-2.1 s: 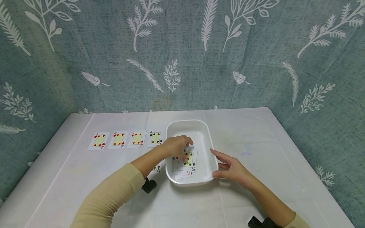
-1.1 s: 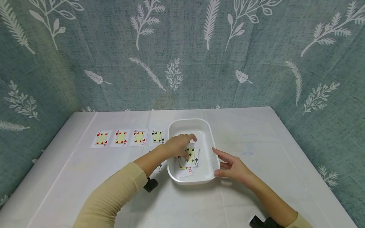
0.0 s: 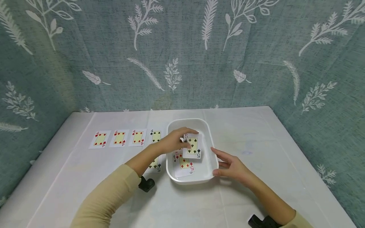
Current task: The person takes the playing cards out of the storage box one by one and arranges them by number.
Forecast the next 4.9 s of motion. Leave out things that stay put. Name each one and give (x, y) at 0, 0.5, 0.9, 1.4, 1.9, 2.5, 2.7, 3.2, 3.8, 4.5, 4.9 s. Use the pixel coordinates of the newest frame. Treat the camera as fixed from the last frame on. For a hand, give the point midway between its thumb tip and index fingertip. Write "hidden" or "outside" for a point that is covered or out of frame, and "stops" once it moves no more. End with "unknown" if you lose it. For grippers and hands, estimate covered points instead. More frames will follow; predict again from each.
five of spades playing card: (192, 146) (189, 145) (184, 147) (169, 153) (151, 154) (136, 154) (131, 152) (128, 156) (130, 160) stops
left hand: (190, 140) (186, 138) (180, 140) (167, 146) (149, 146) (134, 146) (130, 145) (126, 149) (129, 154) stops

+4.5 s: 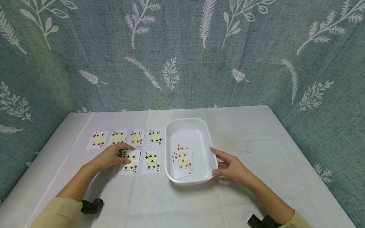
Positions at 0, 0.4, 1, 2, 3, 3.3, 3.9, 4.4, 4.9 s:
left hand: (129, 155) (129, 156) (133, 150) (155, 139) (181, 146) (183, 151) (179, 155) (182, 154) (185, 148)

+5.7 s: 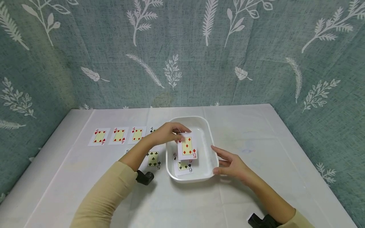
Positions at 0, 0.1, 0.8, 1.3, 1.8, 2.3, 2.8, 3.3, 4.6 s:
five of diamonds playing card: (187, 146) (185, 145) (170, 140) (157, 143) (141, 153) (125, 155) (110, 161) stops
left hand: (183, 136) (182, 135) (164, 130) (152, 133) (138, 142) (122, 144) (109, 150) stops

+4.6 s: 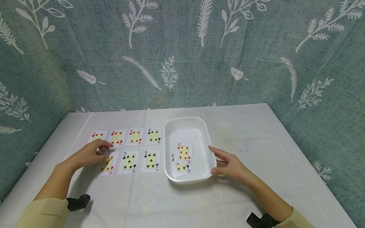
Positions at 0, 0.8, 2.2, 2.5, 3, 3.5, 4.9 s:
left hand: (108, 153) (137, 142) (182, 138) (184, 143) (182, 148) (181, 149) (180, 140)

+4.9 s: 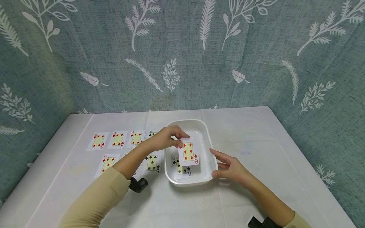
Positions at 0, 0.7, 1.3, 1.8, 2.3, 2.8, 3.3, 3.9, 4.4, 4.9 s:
six of diamonds playing card: (188, 151) (171, 162) (149, 182) (147, 195) stops
left hand: (181, 141) (164, 150) (144, 170) (143, 182) (145, 182) (145, 182) (144, 182) (148, 168) (162, 158) (172, 150)

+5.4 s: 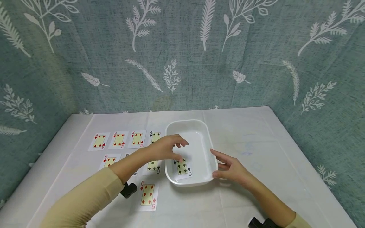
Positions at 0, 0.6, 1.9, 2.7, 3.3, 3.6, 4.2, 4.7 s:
six of spades playing card: (182, 167) (182, 166) (189, 160) (185, 153) (171, 154) (162, 158) (143, 173) (129, 187)
left hand: (181, 152) (180, 157) (183, 151) (179, 143) (164, 143) (155, 148) (137, 162) (124, 174)

